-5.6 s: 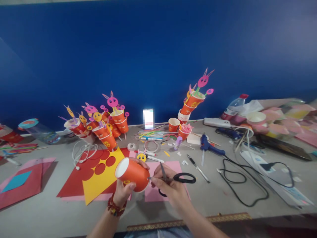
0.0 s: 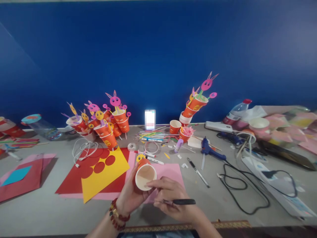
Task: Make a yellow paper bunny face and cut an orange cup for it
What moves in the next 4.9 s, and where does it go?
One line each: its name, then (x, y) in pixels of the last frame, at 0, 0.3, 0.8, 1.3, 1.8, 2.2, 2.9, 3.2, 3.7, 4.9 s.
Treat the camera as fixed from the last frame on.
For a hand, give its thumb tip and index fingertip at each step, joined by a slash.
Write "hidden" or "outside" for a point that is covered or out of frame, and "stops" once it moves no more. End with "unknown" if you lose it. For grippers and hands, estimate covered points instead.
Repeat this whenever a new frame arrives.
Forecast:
orange paper cup: (146, 177) (151, 175) (153, 192) (151, 189) (150, 185) (149, 185) (148, 182) (144, 172) (142, 172) (140, 166)
black-handled scissors: (176, 202) (179, 191) (176, 175) (181, 186) (188, 203) (185, 204) (178, 212) (179, 206) (177, 203) (170, 182)
left hand: (140, 163)/(148, 168) (138, 169)/(137, 158) (150, 187)/(152, 188) (150, 180)/(152, 183) (148, 183)/(149, 185) (148, 182)/(149, 184) (147, 180)/(148, 185) (146, 181)/(150, 182) (146, 176)/(147, 181) (145, 173)/(149, 173)
right hand: (157, 202)/(156, 207) (161, 192)/(158, 196) (164, 178)/(169, 182) (163, 184)/(163, 191) (163, 190)/(160, 193) (162, 190)/(158, 193) (160, 193)/(156, 194) (158, 187)/(155, 190) (155, 186)/(152, 192) (157, 173)/(156, 177)

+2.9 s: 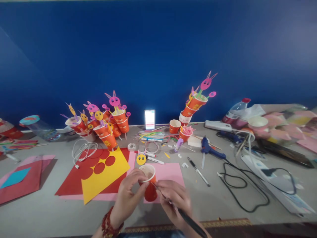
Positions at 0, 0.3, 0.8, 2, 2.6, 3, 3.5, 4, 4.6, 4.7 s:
orange paper cup: (149, 182) (144, 172) (142, 172) (140, 166) (140, 165) (140, 167) (141, 165) (141, 165) (147, 157) (146, 157)
black-handled scissors: (179, 212) (180, 205) (178, 203) (170, 181) (169, 178) (174, 182) (169, 176) (174, 180) stops
left hand: (148, 181)/(148, 185) (147, 181)/(151, 182) (147, 176)/(148, 181) (145, 174)/(150, 173) (145, 172)/(150, 169) (146, 170)/(149, 172) stops
right hand: (161, 193)/(156, 194) (158, 187)/(155, 190) (156, 186)/(153, 192) (157, 173)/(156, 177) (157, 170)/(156, 173) (155, 174)/(154, 180) (158, 169)/(156, 173) (154, 172)/(152, 176) (157, 171)/(153, 169) (157, 170)/(153, 169)

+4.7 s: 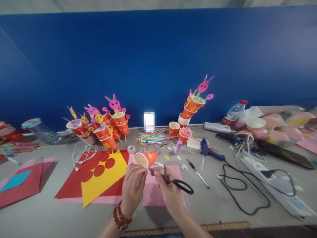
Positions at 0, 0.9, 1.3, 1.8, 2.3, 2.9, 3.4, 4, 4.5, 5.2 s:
orange paper cup: (146, 159) (143, 159) (139, 158) (135, 163) (136, 175) (138, 193) (136, 196) (140, 173) (143, 171) (150, 166)
black-handled scissors: (173, 182) (170, 185) (170, 186) (170, 180) (170, 179) (167, 196) (162, 201) (166, 178) (164, 199) (165, 183)
left hand: (144, 172)/(147, 173) (143, 174)/(144, 171) (142, 172)/(141, 166) (141, 174)/(140, 166) unknown
right hand: (156, 172)/(152, 171) (151, 174)/(148, 176) (152, 173)/(149, 174) (150, 172)/(148, 169) (149, 174)/(148, 180) (149, 183)/(145, 188) (147, 183)/(151, 191) (152, 174)/(153, 182) (152, 182)/(149, 189) (151, 175)/(150, 183)

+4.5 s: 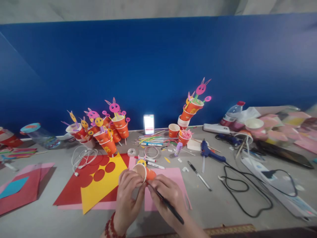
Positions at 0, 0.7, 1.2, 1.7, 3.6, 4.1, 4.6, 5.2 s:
orange paper cup: (144, 174) (151, 169) (152, 171) (147, 163) (150, 159) (151, 161) (148, 179) (147, 172)
black-handled scissors: (166, 202) (166, 186) (160, 201) (167, 188) (170, 184) (188, 182) (176, 189) (174, 201)
short pink straw piece: hidden hidden hidden hidden (153, 173) (171, 169) (165, 172) (156, 177)
left hand: (143, 182)/(145, 184) (145, 183)/(147, 185) (143, 183)/(145, 184) (146, 181)/(148, 184) (132, 163)/(133, 161) (149, 168)/(157, 159) (146, 168)/(148, 169) (141, 177)/(139, 176)
right hand: (153, 186)/(150, 193) (152, 179)/(152, 187) (151, 184)/(147, 190) (152, 178)/(151, 187) (157, 177)/(154, 181) (177, 173)/(176, 176) (165, 197)/(161, 196) (159, 194)/(153, 196)

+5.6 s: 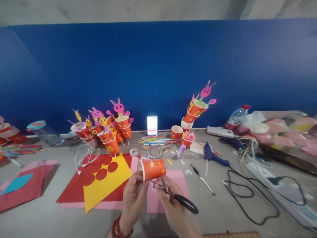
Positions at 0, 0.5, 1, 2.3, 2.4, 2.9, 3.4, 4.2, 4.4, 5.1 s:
orange paper cup: (153, 169) (149, 166) (147, 166) (148, 165) (148, 166) (150, 167) (151, 167) (156, 170) stops
black-handled scissors: (173, 196) (172, 198) (170, 193) (171, 191) (171, 191) (173, 204) (172, 199) (172, 193) (172, 197) (169, 197)
left hand: (146, 182)/(146, 183) (145, 180)/(142, 176) (148, 180)/(146, 174) (148, 180)/(147, 174) (148, 180)/(147, 174) (149, 180)/(148, 174) (151, 180)/(150, 175) (151, 180)/(151, 180) (151, 178)/(150, 180) (148, 184)/(149, 184)
right hand: (158, 186)/(154, 186) (156, 186)/(152, 190) (155, 181)/(155, 189) (158, 179)/(155, 194) (158, 180)/(155, 193) (156, 184)/(157, 195) unknown

